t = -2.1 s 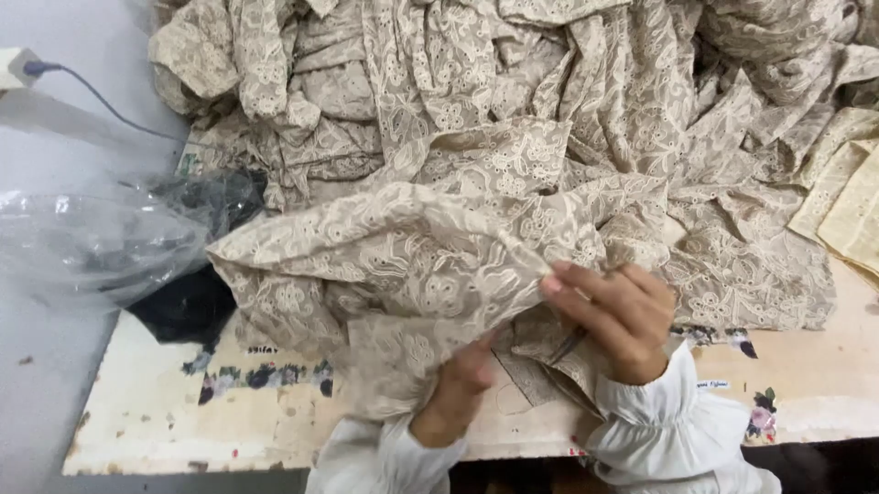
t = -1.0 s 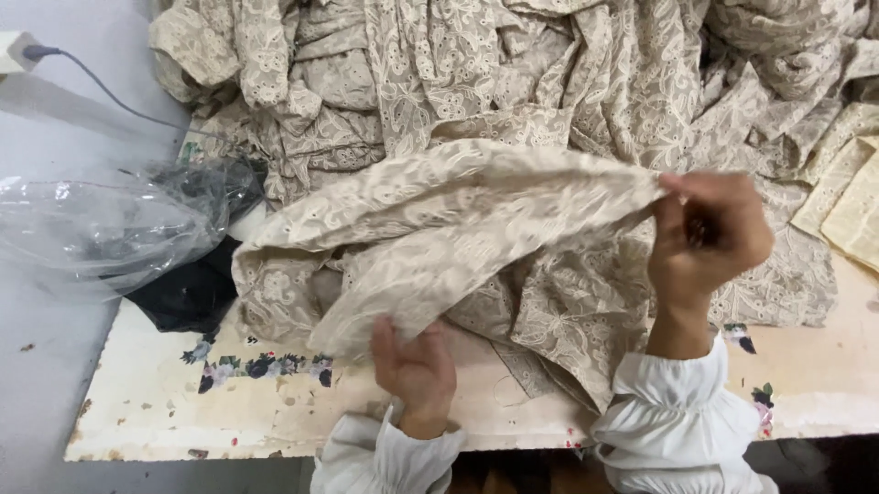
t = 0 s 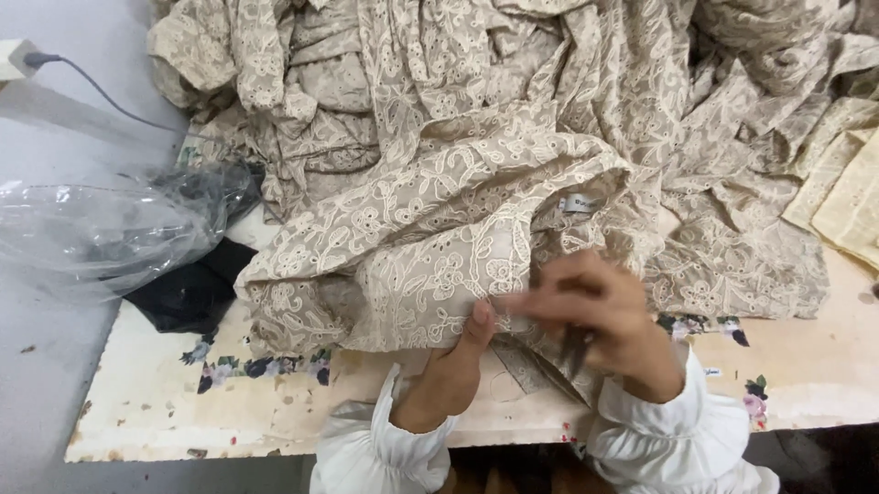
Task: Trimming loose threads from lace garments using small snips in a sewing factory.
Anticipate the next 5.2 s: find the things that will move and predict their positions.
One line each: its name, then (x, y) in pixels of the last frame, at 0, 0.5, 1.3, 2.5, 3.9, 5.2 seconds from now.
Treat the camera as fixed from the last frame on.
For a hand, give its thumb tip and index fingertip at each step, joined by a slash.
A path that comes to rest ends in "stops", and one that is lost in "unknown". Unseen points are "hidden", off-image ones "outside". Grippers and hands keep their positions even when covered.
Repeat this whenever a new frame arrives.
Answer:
beige lace garment: (446, 254) (452, 249) (440, 260) (441, 267) (443, 276) (430, 272)
small dark thread snips: (574, 343) (612, 342) (547, 311) (546, 295) (614, 262) (536, 286)
left hand: (481, 303)/(494, 281) (510, 300)/(520, 307) (501, 323)/(499, 319) (433, 282)/(440, 306) (438, 244)/(471, 260) (519, 295)/(513, 276)
right hand: (523, 320)/(511, 310) (574, 320)/(546, 316) (537, 323)/(550, 306) (513, 290)/(502, 265) (567, 276)/(556, 267) (519, 293)/(535, 272)

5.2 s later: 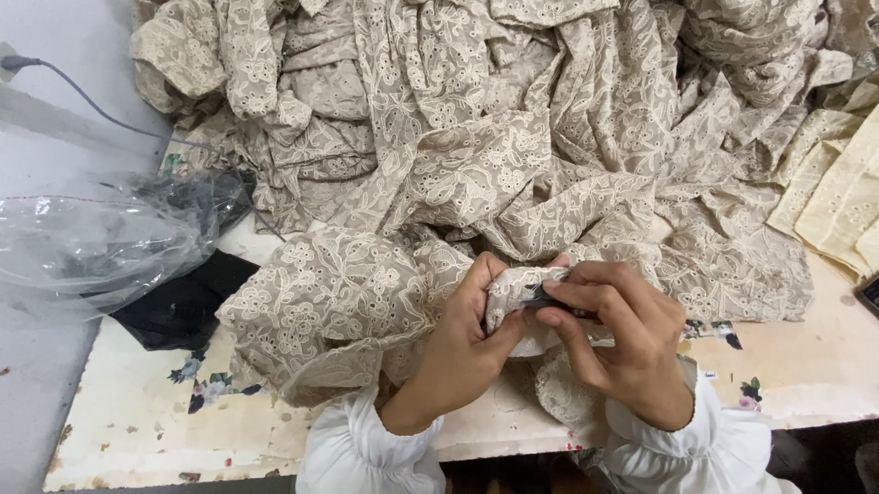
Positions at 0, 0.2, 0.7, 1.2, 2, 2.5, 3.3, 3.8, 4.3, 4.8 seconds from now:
beige lace garment: (446, 288) (445, 287) (450, 289) (459, 295) (456, 294) (460, 292) (458, 286) (469, 296) stops
small dark thread snips: (556, 302) (555, 301) (626, 305) (600, 334) (630, 339) (598, 320) (612, 313) (618, 310) (678, 313) (694, 260)
left hand: (538, 311)/(532, 292) (539, 310)/(536, 286) (543, 326)/(540, 285) (558, 335)/(530, 291) (549, 316)/(508, 285) (555, 322)/(513, 285) (550, 316)/(520, 273) (536, 297)/(503, 252) (585, 346)/(561, 308) (574, 314)/(552, 307)
right hand: (539, 309)/(554, 287) (541, 303)/(552, 293) (597, 306)/(580, 293) (553, 308)/(567, 283) (627, 349)/(613, 325) (592, 329)/(590, 310) (669, 328)/(678, 350) (589, 299)/(591, 278) (635, 323)/(618, 321) (658, 239)/(637, 239)

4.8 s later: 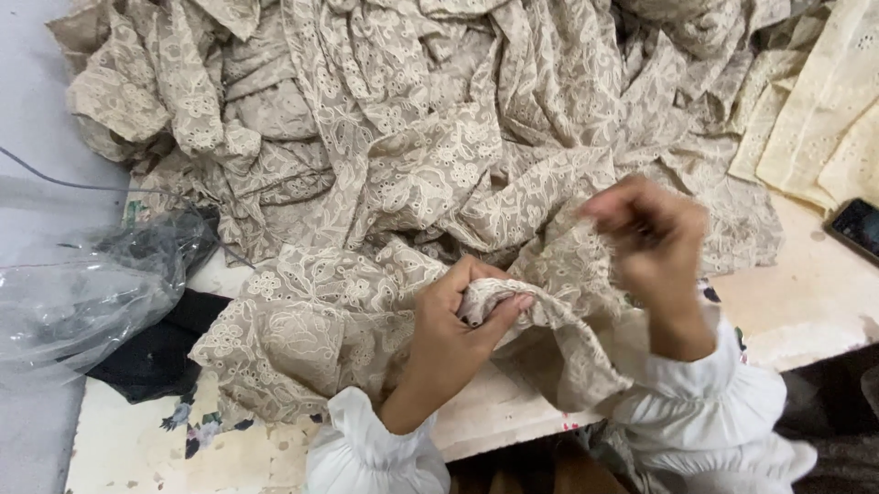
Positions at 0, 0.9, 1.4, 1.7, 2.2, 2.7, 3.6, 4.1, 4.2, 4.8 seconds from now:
beige lace garment: (426, 302) (442, 301) (417, 296) (423, 293) (483, 267) (513, 283) (477, 283) (459, 293) stops
small dark thread snips: (640, 231) (656, 280) (687, 283) (653, 328) outside (818, 302) (687, 324) (642, 395) (640, 399) (581, 408)
left hand: (531, 302)/(510, 298) (459, 242)/(425, 218) (519, 282)/(512, 305) (507, 284)/(501, 305) (436, 257)/(438, 228) (274, 228)/(278, 166) (527, 318)/(525, 313) (602, 350)/(591, 315) (581, 351)/(591, 344) (553, 395)/(555, 397)
right hand: (605, 215)/(583, 219) (607, 302)/(598, 297) (647, 262)/(629, 229) (616, 336)/(631, 272) (869, 238)/(869, 261) unknown

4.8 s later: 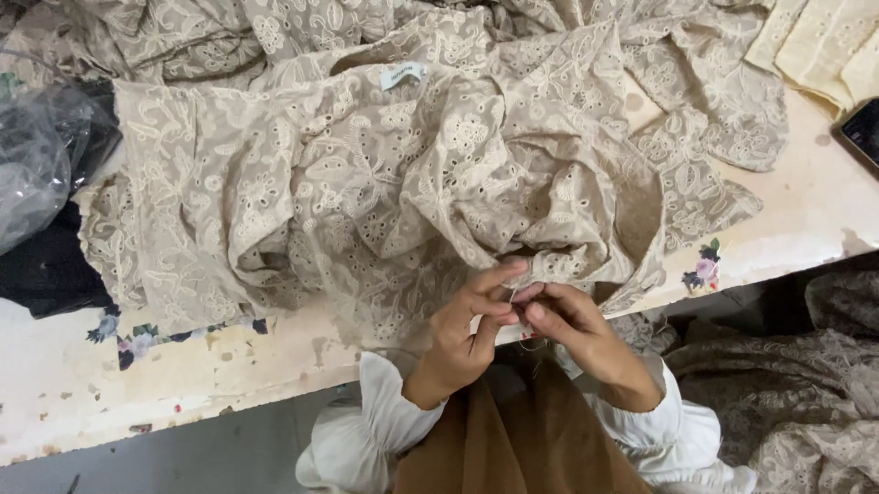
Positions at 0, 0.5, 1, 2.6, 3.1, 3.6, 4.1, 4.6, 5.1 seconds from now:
beige lace garment: (398, 192) (396, 194) (395, 196) (410, 189) (428, 197) (449, 175) (503, 168) (479, 180) (467, 208)
small dark thread snips: (538, 321) (543, 322) (616, 275) (660, 218) (725, 257) (492, 227) (505, 198) (521, 161) (679, 193)
left hand: (506, 313)/(508, 314) (508, 316)/(509, 320) (539, 279)/(538, 247) (427, 183)/(427, 207) (431, 288)/(400, 287) (367, 228)/(281, 180) (251, 167)/(264, 180) (328, 200)/(331, 174) (343, 232)/(346, 220)
right hand: (533, 311)/(514, 298) (537, 326)/(531, 317) (585, 262)/(564, 260) (634, 193)/(636, 191) (734, 219)/(740, 227) (483, 245)/(459, 226) outside (500, 149)/(490, 133) (634, 122)/(632, 116)

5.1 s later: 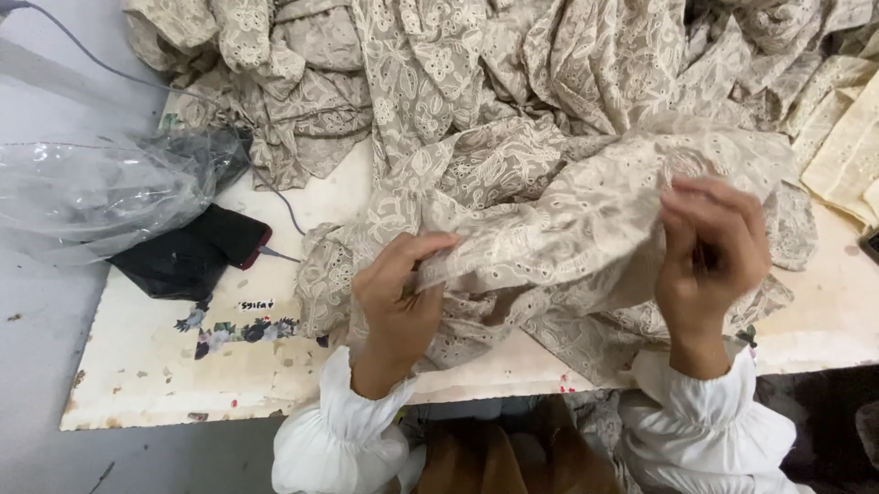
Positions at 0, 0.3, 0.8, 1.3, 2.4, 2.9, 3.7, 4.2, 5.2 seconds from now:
beige lace garment: (543, 247) (548, 249) (557, 226) (544, 223) (531, 215) (513, 223) (503, 168) (521, 159) (551, 256)
small dark thread snips: (706, 255) (634, 237) (741, 128) (594, 207) (518, 234) (511, 239) (676, 265) (548, 220) (824, 125)
left hand: (449, 252)/(454, 243) (471, 249)/(472, 253) (496, 255)/(477, 241) (455, 231)/(455, 228) (476, 217)/(468, 208) (458, 204)/(467, 198) outside outside (267, 184)/(257, 174)
right hand: (672, 201)/(670, 198) (585, 222)/(588, 218) (699, 82)/(689, 107) (547, 222)/(543, 212) (504, 243)/(497, 236) (467, 248)/(462, 233) (634, 237)/(659, 198) (513, 212)/(523, 226) (800, 108)/(805, 96)

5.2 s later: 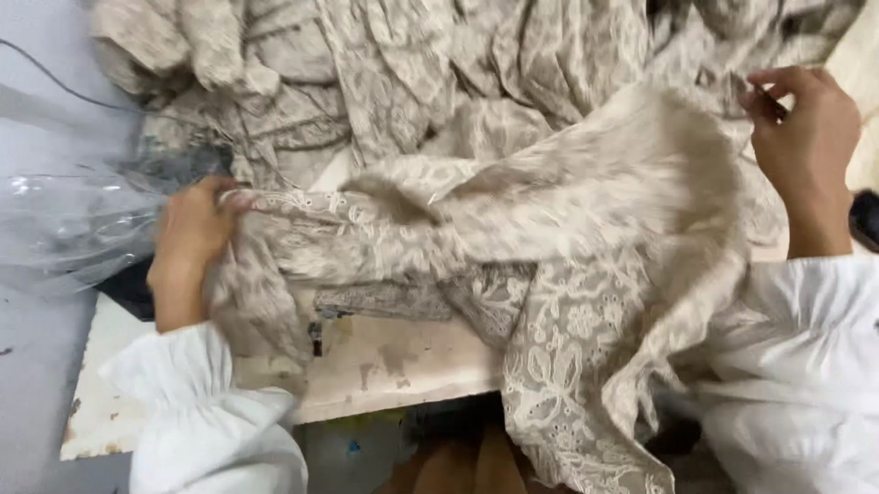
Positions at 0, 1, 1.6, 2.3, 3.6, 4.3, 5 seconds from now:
beige lace garment: (529, 247) (498, 256) (510, 237) (501, 226) (500, 212) (452, 228) (466, 229)
small dark thread snips: (772, 104) (656, 164) (545, 164) (537, 175) (541, 179) (550, 151) (565, 177)
left hand: (247, 196)/(236, 188) (378, 282)/(378, 290) (487, 187)/(482, 169) (461, 177)/(451, 206) (491, 198)/(482, 229) (161, 171)/(149, 169) (413, 157)/(413, 148)
right hand: (749, 90)/(753, 78) (627, 176)/(610, 143) (501, 181)/(496, 141) (494, 191)/(496, 191) (541, 222)/(503, 151) (518, 161)/(521, 145) (548, 135)/(542, 140)

